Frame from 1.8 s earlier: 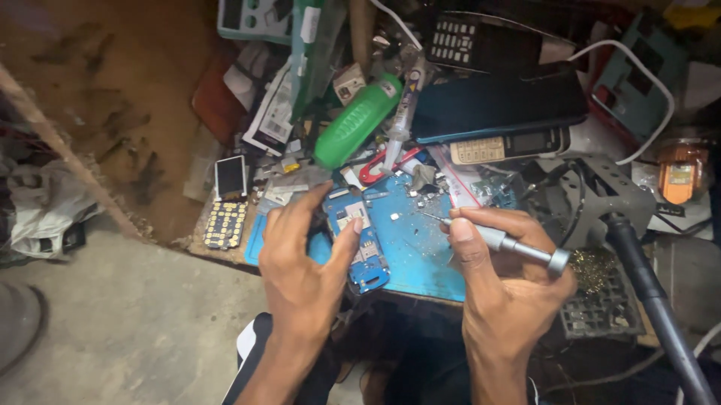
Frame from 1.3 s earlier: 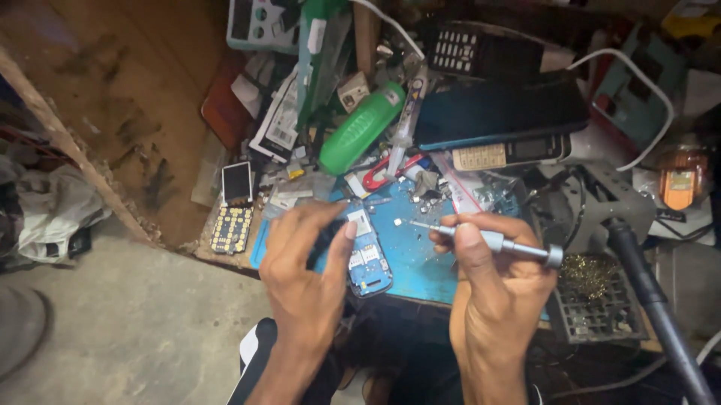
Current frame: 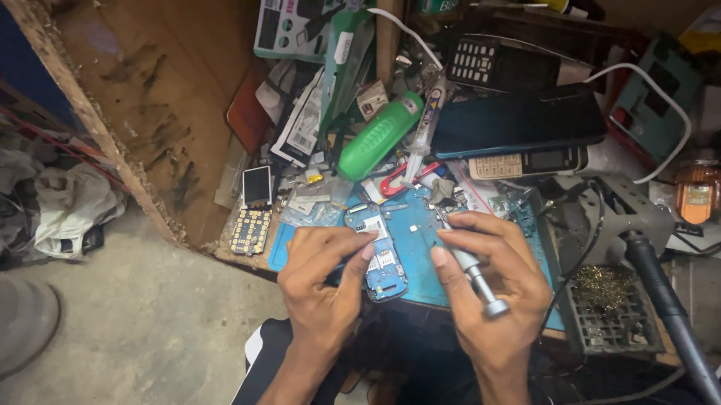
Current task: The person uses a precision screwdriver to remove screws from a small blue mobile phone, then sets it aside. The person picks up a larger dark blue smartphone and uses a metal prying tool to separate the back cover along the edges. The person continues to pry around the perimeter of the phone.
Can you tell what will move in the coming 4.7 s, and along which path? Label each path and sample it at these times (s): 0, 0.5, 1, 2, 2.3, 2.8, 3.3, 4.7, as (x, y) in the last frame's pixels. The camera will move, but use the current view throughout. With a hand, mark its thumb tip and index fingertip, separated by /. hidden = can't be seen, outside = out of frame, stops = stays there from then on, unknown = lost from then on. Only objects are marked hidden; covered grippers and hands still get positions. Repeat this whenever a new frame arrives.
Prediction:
silver precision screwdriver: (471, 268) (500, 261) (532, 264) (515, 256) (511, 257) (521, 261) (480, 279) (455, 255)
small blue keypad phone: (376, 252) (376, 252) (376, 252) (376, 252) (376, 252) (376, 252) (376, 252) (361, 220)
left hand: (370, 248)/(368, 234) (359, 236)/(359, 248) (439, 240)/(430, 235) (442, 233)/(449, 230) (429, 230)/(455, 220) (382, 213)/(383, 182) (356, 278)/(347, 273) (354, 249)/(335, 210)
right hand: (438, 255)/(445, 235) (511, 258)/(488, 233) (553, 271)/(518, 246) (520, 258)/(497, 239) (521, 257)/(494, 238) (529, 258)/(499, 243) (448, 259)/(441, 249) (446, 257)/(439, 237)

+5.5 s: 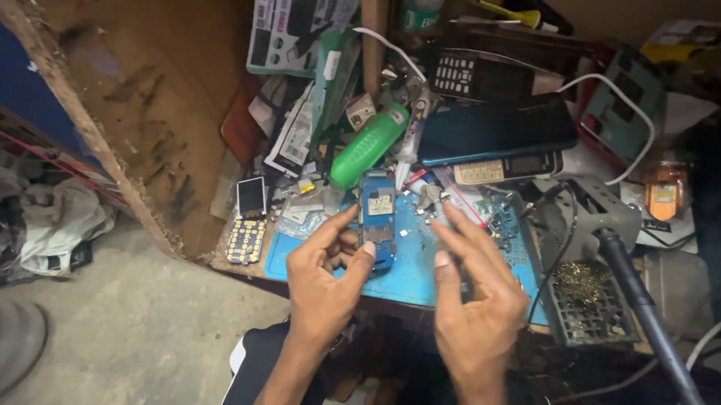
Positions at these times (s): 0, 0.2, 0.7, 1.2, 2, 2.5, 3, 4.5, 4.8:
small blue keypad phone: (379, 220) (378, 223) (381, 225) (388, 236) (391, 249) stops
left hand: (372, 250)/(357, 208) (372, 250)/(358, 208) (378, 257)/(361, 217) (367, 246)/(354, 218) (369, 249)/(355, 223) (364, 247)/(353, 228) (368, 249)/(355, 230) (360, 250)/(356, 231) (356, 247)/(356, 226)
right hand: (444, 256)/(439, 225) (462, 254)/(452, 215) (417, 258)/(421, 228) (415, 260)/(417, 227) (409, 259)/(416, 235) (424, 252)/(424, 229) (437, 250)/(428, 239) (425, 256)/(434, 232) (424, 255)/(434, 232)

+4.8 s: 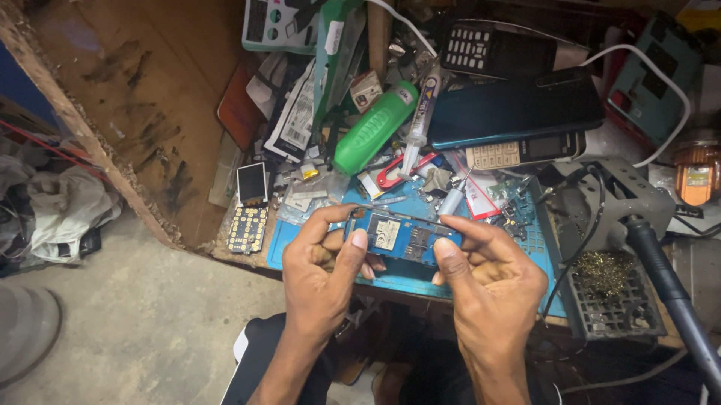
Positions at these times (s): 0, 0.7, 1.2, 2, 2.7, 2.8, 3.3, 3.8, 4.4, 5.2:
small blue keypad phone: (402, 237) (400, 232) (408, 232) (428, 224) (380, 236) (383, 234) (387, 217) (490, 116) (541, 67) (535, 42)
left hand: (363, 234)/(363, 212) (357, 229)/(356, 211) (383, 249)/(364, 220) (367, 262)/(384, 233) (367, 230)/(370, 220) (370, 229)/(372, 218) (373, 230)/(372, 198) (464, 127)/(463, 91) (498, 70)/(508, 49) (501, 27)/(514, 11)
right hand: (436, 244)/(446, 220) (436, 242)/(449, 210) (445, 237)/(468, 199) (440, 240)/(439, 218) (394, 264)/(397, 239) (398, 259)/(400, 237) (423, 243)/(427, 212) (453, 244)/(454, 218) (452, 247)/(450, 226) (448, 246)/(446, 229)

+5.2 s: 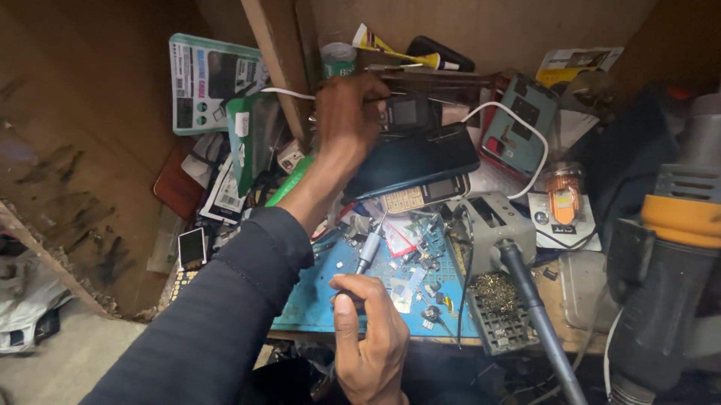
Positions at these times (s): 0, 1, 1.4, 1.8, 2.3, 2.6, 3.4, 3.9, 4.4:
small blue keypad phone: (400, 115) (383, 122) stops
large dark blue smartphone: (413, 163) (413, 163) (411, 154) (403, 146) (389, 96) (359, 111) (341, 248) (331, 250) (324, 253)
left hand: (380, 102)/(386, 90) (390, 204)/(390, 163) (381, 192)/(391, 161) (375, 174)/(389, 141) (360, 131)/(365, 109) (336, 130)/(329, 122) (273, 281)/(292, 261) (281, 259)/(298, 268) (268, 254)/(285, 280)
right hand: (343, 295)/(342, 280) (342, 296)/(341, 280) (342, 297)/(341, 281) (342, 297)/(339, 282) (344, 298)/(340, 283) (343, 298)/(339, 283) (364, 284)/(377, 245) (367, 279)/(369, 245) (364, 287)/(360, 253)

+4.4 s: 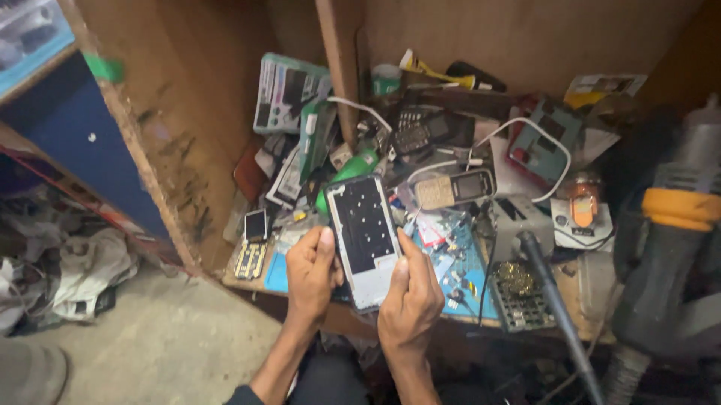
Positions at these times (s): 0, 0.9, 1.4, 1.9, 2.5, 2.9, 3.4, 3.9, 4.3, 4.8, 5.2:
large dark blue smartphone: (366, 242) (359, 243) (365, 240) (364, 241) (410, 216) (413, 211) (356, 212) (352, 224) (346, 234) (330, 253) (329, 252)
left hand: (328, 231)/(337, 255) (323, 230)/(340, 250) (330, 227)/(347, 243) (327, 227)/(341, 244) (293, 227)/(323, 225) (310, 225)/(318, 208) (365, 249)/(341, 192) (346, 248)/(337, 190) (347, 248)/(324, 192) (290, 234)/(315, 221) (275, 237)/(313, 193)
right hand: (406, 258)/(404, 233) (399, 253)/(395, 240) (406, 250)/(399, 240) (407, 252)/(403, 239) (383, 261)/(427, 202) (402, 252)/(401, 222) (371, 252)/(355, 231) (364, 267)/(367, 227) (356, 276)/(361, 236) (357, 295)/(348, 255) (356, 293)/(348, 254)

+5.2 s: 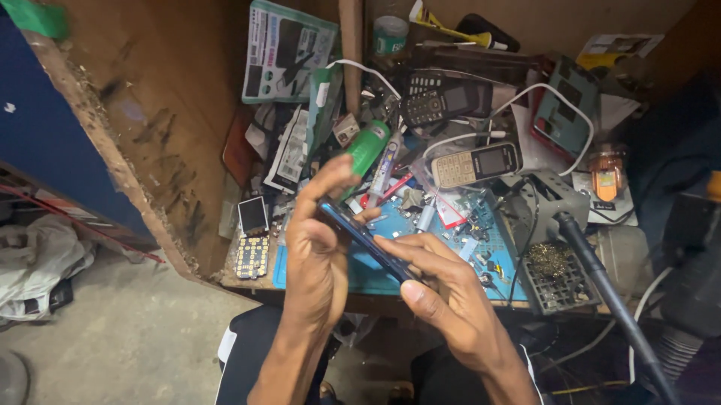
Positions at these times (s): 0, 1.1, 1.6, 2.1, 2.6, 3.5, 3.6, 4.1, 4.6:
silver precision screwdriver: (427, 218) (427, 218) (427, 218) (427, 218) (427, 218) (427, 218) (427, 218) (416, 224) (461, 219)
large dark blue smartphone: (372, 246) (389, 259) (386, 256) (393, 252) (390, 258) (340, 255) (344, 258) (360, 265) (355, 256)
left hand: (315, 235)/(343, 175) (332, 212)/(334, 193) (341, 215)/(334, 199) (339, 218)/(341, 179) (327, 225)/(360, 182) (278, 211)/(329, 176) (283, 213)/(333, 179) (305, 217)/(357, 186) (297, 212)/(348, 176)
right hand: (408, 293)/(381, 243) (443, 277)/(387, 279) (420, 275)/(394, 282) (429, 263)/(394, 259) (432, 258)/(391, 268) (425, 254)/(431, 231) (411, 250)/(423, 222) (410, 245)/(418, 211) (437, 233)/(449, 219)

